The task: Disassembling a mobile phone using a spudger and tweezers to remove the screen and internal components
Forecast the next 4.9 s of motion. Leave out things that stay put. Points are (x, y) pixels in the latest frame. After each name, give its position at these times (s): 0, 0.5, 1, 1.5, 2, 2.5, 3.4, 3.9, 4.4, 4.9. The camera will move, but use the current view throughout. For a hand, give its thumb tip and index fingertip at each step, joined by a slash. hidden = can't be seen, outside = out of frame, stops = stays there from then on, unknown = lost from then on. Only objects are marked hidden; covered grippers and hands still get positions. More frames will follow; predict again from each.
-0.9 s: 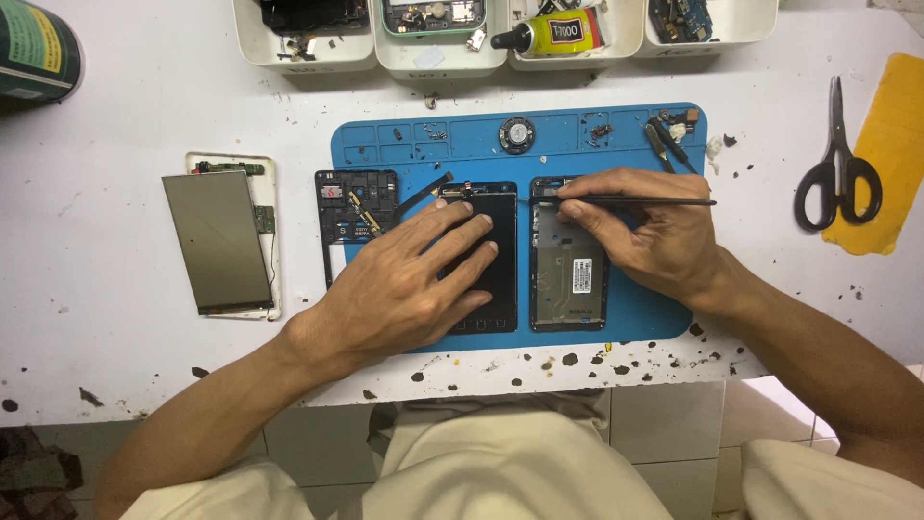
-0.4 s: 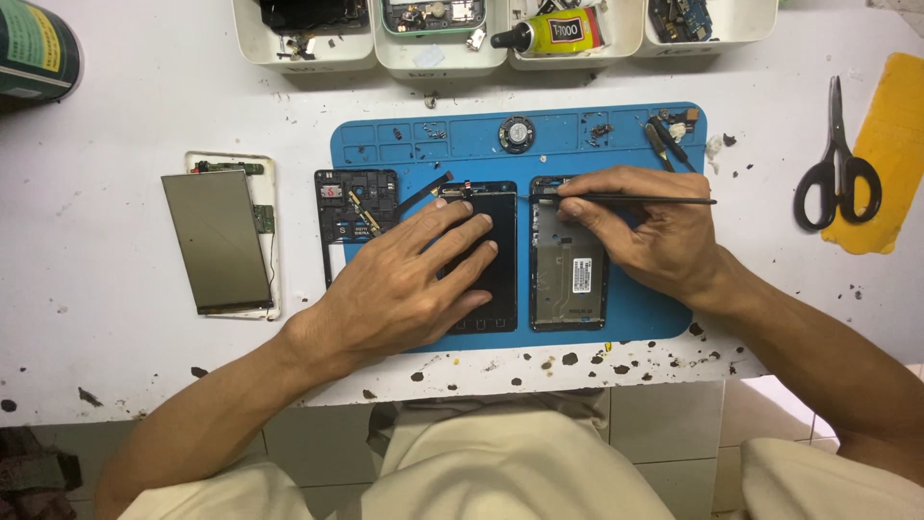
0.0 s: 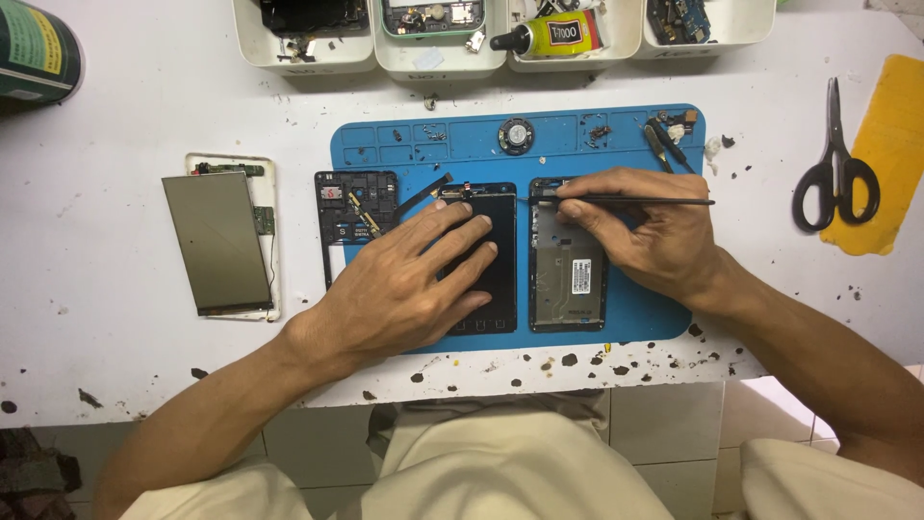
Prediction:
black tweezers: (619, 199) (618, 199) (618, 201) (637, 216) (637, 212) (619, 201) stops
left hand: (489, 293)/(491, 249) (490, 294)/(492, 247) (491, 294)/(491, 247) (489, 272)/(493, 249) (483, 272)/(479, 272) (480, 275)/(491, 252) stops
right hand: (564, 207)/(563, 190) (565, 207)/(564, 191) (564, 208)/(563, 189) (580, 233)/(573, 215) (581, 224)/(574, 214) (570, 202)/(563, 198) (571, 197)/(560, 189) stops

